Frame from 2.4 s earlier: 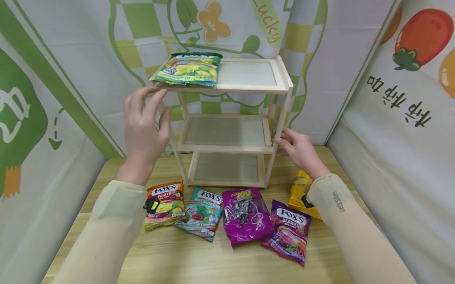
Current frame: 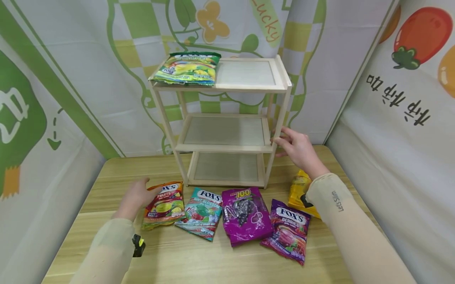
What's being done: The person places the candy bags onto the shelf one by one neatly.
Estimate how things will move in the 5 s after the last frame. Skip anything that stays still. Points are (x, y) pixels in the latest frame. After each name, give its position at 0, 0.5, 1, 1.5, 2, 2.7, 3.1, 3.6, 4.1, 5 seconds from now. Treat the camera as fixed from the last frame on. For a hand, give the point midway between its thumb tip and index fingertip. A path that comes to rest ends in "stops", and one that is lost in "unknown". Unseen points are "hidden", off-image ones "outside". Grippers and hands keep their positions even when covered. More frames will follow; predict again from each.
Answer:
left hand: (151, 183) (150, 192) (152, 201) (152, 202) (153, 204) (151, 203) (148, 204) (149, 203) (149, 201) (150, 199)

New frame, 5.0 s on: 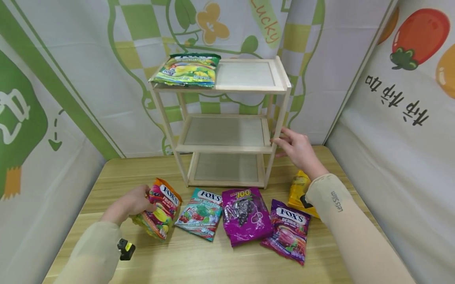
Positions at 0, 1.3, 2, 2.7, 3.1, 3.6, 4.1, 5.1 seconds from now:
orange Fox's Fruits candy bag: (159, 208) (172, 208) (188, 201) (200, 194) (204, 190) (209, 183) (215, 175) (222, 162)
left hand: (150, 199) (165, 195) (180, 188) (189, 180) (193, 178) (197, 170) (201, 166) (206, 156)

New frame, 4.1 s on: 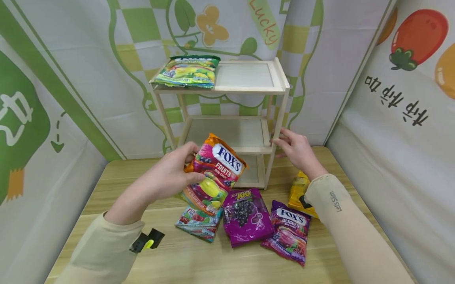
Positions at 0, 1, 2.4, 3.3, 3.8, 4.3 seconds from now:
orange Fox's Fruits candy bag: (214, 175) (222, 162) (232, 139) (235, 118) (238, 114) (242, 110)
left hand: (200, 166) (206, 156) (212, 134) (213, 113) (215, 110) (217, 105)

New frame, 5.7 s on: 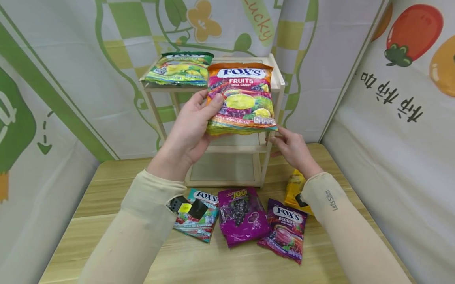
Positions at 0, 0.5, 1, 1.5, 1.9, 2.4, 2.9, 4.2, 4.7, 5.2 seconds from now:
orange Fox's Fruits candy bag: (241, 98) (243, 93) (244, 90) (244, 86) (242, 85) (241, 84) (241, 84) (245, 83) stops
left hand: (213, 92) (216, 88) (211, 86) (211, 84) (216, 90) (218, 89) (221, 95) (230, 96) (229, 94) (229, 92)

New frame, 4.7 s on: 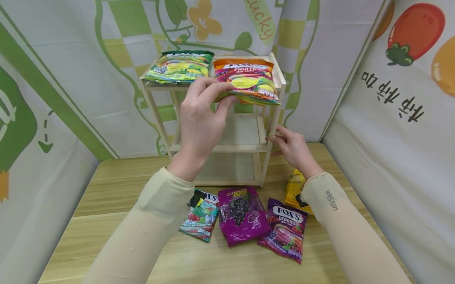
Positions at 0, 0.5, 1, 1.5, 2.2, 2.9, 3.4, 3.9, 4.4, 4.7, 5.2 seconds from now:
orange Fox's Fruits candy bag: (245, 80) (245, 79) (245, 77) (243, 74) (242, 71) (242, 69) stops
left hand: (229, 93) (230, 91) (230, 87) (228, 85) (227, 82) stops

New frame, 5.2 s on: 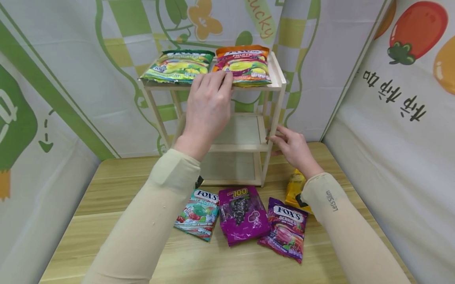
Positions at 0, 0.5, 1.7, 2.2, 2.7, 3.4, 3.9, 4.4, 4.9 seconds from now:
left hand: (227, 81) (224, 84) (220, 110) (217, 121) (214, 134) (208, 151) (203, 160) (198, 174) (192, 183)

